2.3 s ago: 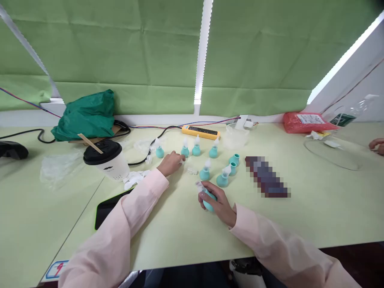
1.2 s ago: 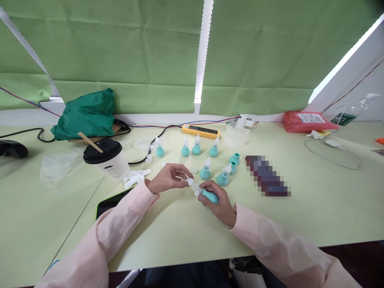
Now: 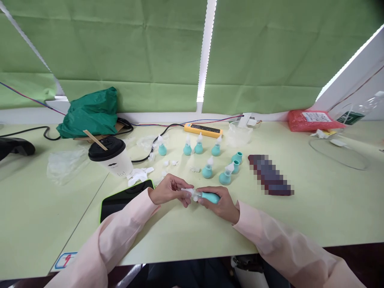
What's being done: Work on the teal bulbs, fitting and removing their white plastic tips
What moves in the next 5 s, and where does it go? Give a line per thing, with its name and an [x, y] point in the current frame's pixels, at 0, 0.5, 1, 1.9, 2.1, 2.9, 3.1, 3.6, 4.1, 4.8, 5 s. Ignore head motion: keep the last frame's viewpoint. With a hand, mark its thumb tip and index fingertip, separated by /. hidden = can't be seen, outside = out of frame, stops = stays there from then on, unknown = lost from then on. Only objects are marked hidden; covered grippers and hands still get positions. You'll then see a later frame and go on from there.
teal bulb: [211, 198] [193, 165] [184, 158] stops
white pointed plastic tip: [190, 191] [182, 148] stops
clear plastic collar: [195, 169] [195, 169] [195, 169] [195, 169] [195, 169] [201, 198] [201, 194] [203, 189] [204, 189] [197, 190] [192, 183]
left hand: [192, 196]/[196, 190] [189, 153]/[189, 151] [183, 149]/[179, 142] [180, 171]/[181, 165] [190, 171]/[190, 161] [170, 168]/[167, 170] [169, 169]/[167, 170] [199, 191]/[202, 189] [199, 202]/[206, 187] [196, 197]/[199, 185] [193, 190]/[191, 178]
right hand: [199, 201]/[196, 193] [206, 195]/[211, 178] [204, 201]/[203, 191] [199, 200]/[197, 196] [199, 200]/[196, 197] [196, 207]/[198, 197] [197, 203]/[197, 192] [200, 198]/[201, 188] [201, 195]/[201, 190] [205, 198]/[208, 177] [244, 159]/[247, 151]

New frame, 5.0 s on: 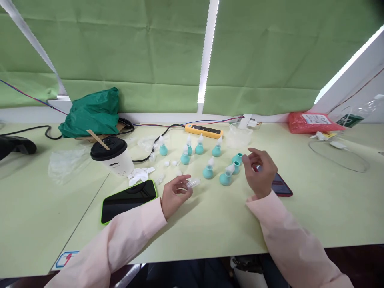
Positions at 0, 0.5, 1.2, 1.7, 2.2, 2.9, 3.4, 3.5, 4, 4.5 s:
teal bulb: [235, 168] [235, 167] [225, 187] [208, 193] [208, 194] [209, 198] [189, 178] stops
teal bulb: [238, 159] [238, 159] [238, 159] [238, 159] [238, 159] [238, 159] [238, 159] [238, 159] [237, 160] [213, 189]
clear plastic collar: [193, 183] [192, 181] [192, 182] [195, 189] [194, 190] [194, 197] [186, 175] [185, 173] [188, 173] [189, 173]
left hand: [194, 190]/[192, 178] [189, 181]/[191, 177] [190, 183]/[192, 179] [196, 189]/[196, 181] [198, 194]/[197, 184] [201, 203]/[200, 195] [188, 178]/[191, 170] [187, 177]/[192, 167] [187, 179]/[191, 167] [176, 176]/[183, 171]
right hand: [244, 160]/[247, 152] [239, 162]/[236, 163] [224, 195]/[229, 184] [205, 197]/[203, 189] [204, 199]/[202, 190] [203, 204]/[202, 194] [234, 166]/[241, 155] [240, 156]/[249, 143] [239, 160]/[238, 155] [216, 191]/[215, 183]

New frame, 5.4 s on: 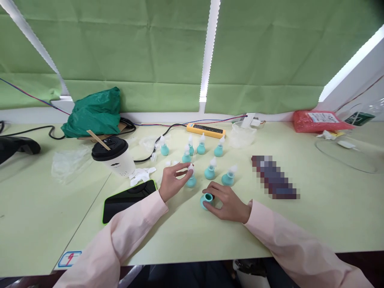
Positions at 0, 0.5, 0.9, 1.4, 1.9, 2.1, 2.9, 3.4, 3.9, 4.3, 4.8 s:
teal bulb: [191, 182] [191, 182] [193, 183] [192, 183] [199, 186] [198, 185] [196, 189] [196, 191] hidden hidden hidden
clear plastic collar: [191, 174] hidden hidden hidden [204, 183] [204, 182] [200, 189] [201, 189] [201, 189] [201, 187] hidden
white pointed plastic tip: [191, 166] [191, 168] [193, 169] [194, 171] [207, 181] [209, 181] [203, 189] [205, 189] stops
left hand: [193, 172]/[194, 166] [193, 172]/[194, 168] [194, 174]/[196, 167] [195, 177]/[197, 168] [206, 188]/[210, 181] [205, 187]/[204, 178] [193, 186]/[191, 189] [196, 191]/[193, 192] [198, 190]/[193, 191] stops
right hand: [206, 203]/[202, 195] [206, 201]/[203, 195] [206, 200]/[203, 195] [204, 201]/[204, 179] [207, 184]/[204, 175] [209, 185]/[204, 179] [205, 191]/[201, 191] [205, 191]/[201, 187] stops

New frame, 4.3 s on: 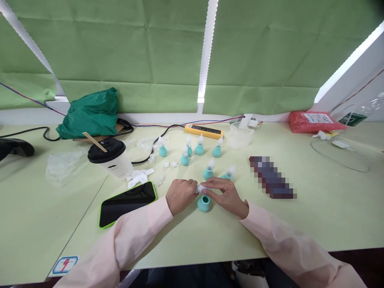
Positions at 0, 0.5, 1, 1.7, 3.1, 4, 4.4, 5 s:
teal bulb: [204, 203] [204, 203] [204, 203] [204, 204] [206, 196] stops
clear plastic collar: [200, 189] hidden hidden [188, 168] stops
white pointed plastic tip: [203, 188] [203, 188] [194, 164] [188, 163] stops
clear plastic collar: [160, 182] [160, 182] hidden hidden [161, 179] [205, 199] [206, 202] [209, 200]
left hand: [197, 190]/[192, 192] [198, 190]/[193, 191] [194, 170]/[193, 170] [172, 167]/[180, 157] [166, 184]/[168, 180] [178, 169]/[178, 168] [177, 167]/[177, 169] [202, 201]/[207, 199]
right hand: [203, 191]/[199, 187] [203, 192]/[197, 189] [208, 193]/[209, 178] [200, 215]/[197, 197] [201, 202]/[201, 187] [207, 203]/[206, 197] [208, 203]/[207, 199] [208, 201]/[207, 194]

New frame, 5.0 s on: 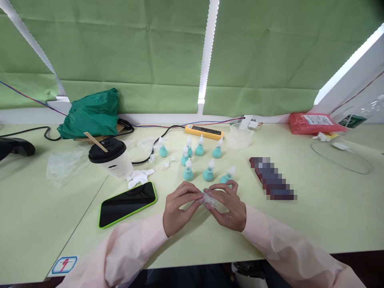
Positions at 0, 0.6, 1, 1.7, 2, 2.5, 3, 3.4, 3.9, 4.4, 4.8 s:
teal bulb: [204, 197] [204, 197] [204, 197] [204, 197] [204, 197] [195, 192] [187, 195] [188, 196] [191, 198] [206, 200] [218, 206]
clear plastic collar: [209, 199] [209, 197] [209, 196] [211, 193] [212, 192] [211, 190] [205, 195] [206, 194] [204, 196] [217, 189] [215, 187]
white pointed plastic tip: [173, 159] [173, 159] [173, 159] [173, 159] [173, 159] [173, 159] [173, 159] [173, 159] [173, 159] [173, 159] [183, 167]
left hand: [202, 201]/[207, 199] [202, 201]/[210, 195] [203, 202]/[213, 196] [200, 202]/[212, 191] [198, 196]/[210, 188] [201, 198]/[203, 187] [200, 205]/[198, 196] [201, 204]/[199, 193] [202, 204]/[201, 195] [172, 160]/[175, 155] [174, 161]/[178, 160]
right hand: [208, 201]/[207, 194] [209, 199]/[207, 194] [209, 198]/[208, 192] [211, 196]/[207, 189] [212, 194]/[210, 187] [212, 194]/[210, 188] [208, 202]/[204, 193] [207, 200]/[202, 194] [204, 198]/[204, 205] [215, 191]/[214, 189] [216, 188]/[210, 187]

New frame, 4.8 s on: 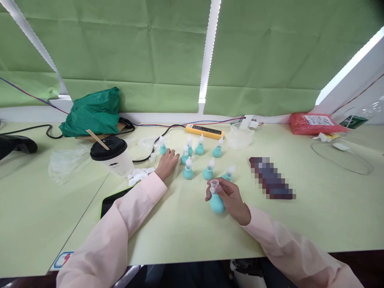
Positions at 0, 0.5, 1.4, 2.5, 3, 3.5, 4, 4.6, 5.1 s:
teal bulb: [188, 174] [188, 174] [188, 174] [188, 174] [188, 174] [188, 174] [188, 174] [189, 167] [199, 161]
teal bulb: [217, 203] [214, 202] [215, 202] [216, 204] [164, 163] [173, 164] stops
teal bulb with white tip: [208, 173] [208, 173] [208, 173] [208, 173] [208, 173] [209, 173] [209, 159] stops
teal bulb with white tip: [228, 176] [228, 176] [228, 176] [228, 176] [228, 176] [227, 177] [224, 166] [225, 164] [225, 167]
white pointed plastic tip: [188, 162] [188, 162] [188, 162] [188, 162] [188, 162] [188, 162] [188, 162] [194, 161] [200, 151]
clear plastic collar: [214, 186] [209, 189] [207, 197] [209, 199] hidden hidden hidden hidden hidden
white pointed plastic tip: [183, 165] [197, 177] [203, 190] [206, 197] [164, 148] [172, 154] stops
left hand: [174, 159]/[178, 159] [195, 176]/[194, 174] [204, 194]/[208, 190] [211, 205]/[212, 195] [169, 153]/[169, 148] [183, 167]/[176, 146] [185, 167]/[171, 151] [194, 169]/[192, 164] [201, 161]/[198, 153]
right hand: [216, 186]/[209, 186] [206, 194]/[204, 198] [202, 205]/[209, 208] [204, 207]/[203, 194] [231, 180]/[252, 160] [211, 180]/[216, 164] [212, 160]/[214, 155] [212, 163]/[215, 154] [219, 169]/[223, 163]

